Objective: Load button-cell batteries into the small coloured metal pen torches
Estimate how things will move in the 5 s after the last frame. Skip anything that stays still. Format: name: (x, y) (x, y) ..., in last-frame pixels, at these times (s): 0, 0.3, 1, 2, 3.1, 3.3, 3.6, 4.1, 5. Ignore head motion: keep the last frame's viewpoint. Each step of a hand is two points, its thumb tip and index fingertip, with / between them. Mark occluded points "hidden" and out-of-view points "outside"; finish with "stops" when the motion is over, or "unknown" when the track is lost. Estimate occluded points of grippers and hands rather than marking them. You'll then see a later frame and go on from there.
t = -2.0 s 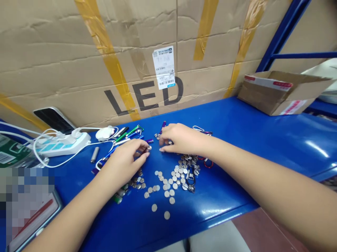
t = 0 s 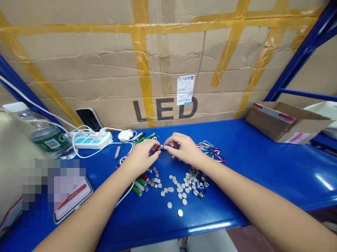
red metal pen torch: (156, 148) (157, 148) (152, 144) (157, 147) (157, 149) (158, 150) (161, 153) (157, 150) (162, 149)
silver button-cell battery: hidden hidden hidden hidden hidden hidden hidden (180, 159) (169, 147)
left hand: (159, 151)/(161, 148) (161, 150)/(163, 148) (156, 145)/(158, 142) (162, 149)/(163, 147) (161, 152)/(163, 148) (161, 153)/(163, 149) (165, 154)/(168, 153) (164, 150)/(164, 147) (167, 150)/(170, 148)
right hand: (165, 147)/(165, 146) (164, 148)/(162, 144) (164, 157)/(161, 156) (165, 145)/(165, 144) (186, 157)/(189, 157) (184, 158)/(185, 159) (178, 157)/(177, 156) (181, 156)/(183, 155) (171, 146)/(171, 147)

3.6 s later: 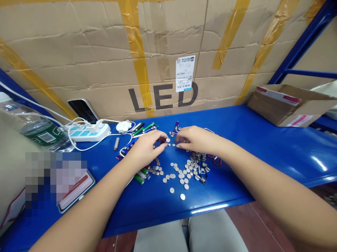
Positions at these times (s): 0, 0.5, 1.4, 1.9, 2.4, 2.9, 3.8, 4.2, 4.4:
silver button-cell battery: hidden (181, 147) (169, 135) (171, 134) hidden hidden hidden hidden hidden
left hand: (165, 143)/(168, 141) (165, 138)/(164, 136) (167, 138)/(171, 136) (168, 139)/(171, 135) (167, 139)/(170, 135) (168, 142)/(173, 141) (173, 143)/(175, 143) (170, 140)/(172, 138) (171, 141)/(173, 142)
right hand: (178, 145)/(177, 144) (182, 144)/(183, 143) (171, 134)/(171, 135) (172, 134)/(174, 139) (171, 134)/(176, 143) (170, 140)/(177, 146) (170, 141)/(177, 145) (171, 131)/(179, 146) (172, 140)/(177, 140)

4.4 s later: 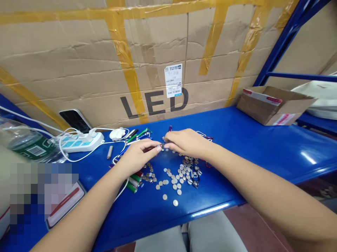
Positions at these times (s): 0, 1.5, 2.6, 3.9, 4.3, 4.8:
red metal pen torch: (152, 148) (156, 149) (158, 148) (154, 151) (153, 148) (145, 137)
red carabiner clip: hidden hidden (176, 150) (161, 146) (159, 144) hidden
left hand: (162, 147)/(164, 147) (162, 148)/(163, 147) (163, 150)/(164, 143) (159, 158)/(162, 146) (163, 152)/(160, 139) (138, 133)/(137, 127)
right hand: (163, 146)/(168, 145) (161, 139)/(169, 149) (175, 150)/(180, 151) (163, 150)/(164, 145) (163, 148)/(165, 145) (171, 136)/(169, 134)

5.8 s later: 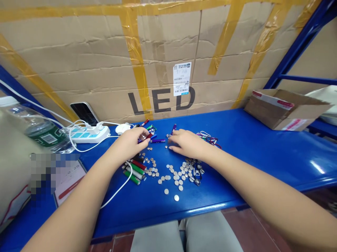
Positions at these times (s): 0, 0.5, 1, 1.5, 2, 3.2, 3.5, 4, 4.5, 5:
red metal pen torch: (146, 138) (154, 141) (156, 141) (156, 143) (158, 145) (159, 145) (160, 146) stops
left hand: (150, 140)/(149, 137) (160, 144)/(160, 141) (160, 145)/(160, 141) (160, 147)/(161, 143) (162, 149)/(162, 146) (162, 149)/(163, 145) (163, 150)/(163, 146) (163, 151)/(164, 147) (164, 152)/(165, 150) (164, 151)/(166, 147)
right hand: (170, 147)/(170, 145) (169, 149)/(169, 149) (170, 149)/(164, 153) (171, 155)/(168, 153) (166, 145)/(164, 143) (183, 154)/(180, 154) (179, 155)/(179, 157) (177, 156)/(175, 156) (168, 149)/(167, 147) (178, 149)/(176, 147)

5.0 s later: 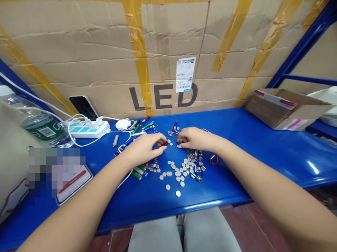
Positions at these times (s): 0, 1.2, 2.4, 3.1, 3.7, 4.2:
red metal pen torch: (163, 143) (166, 149) (167, 149) (168, 150) stops
left hand: (165, 147)/(167, 143) (168, 153)/(170, 150) (168, 153)/(171, 150) stops

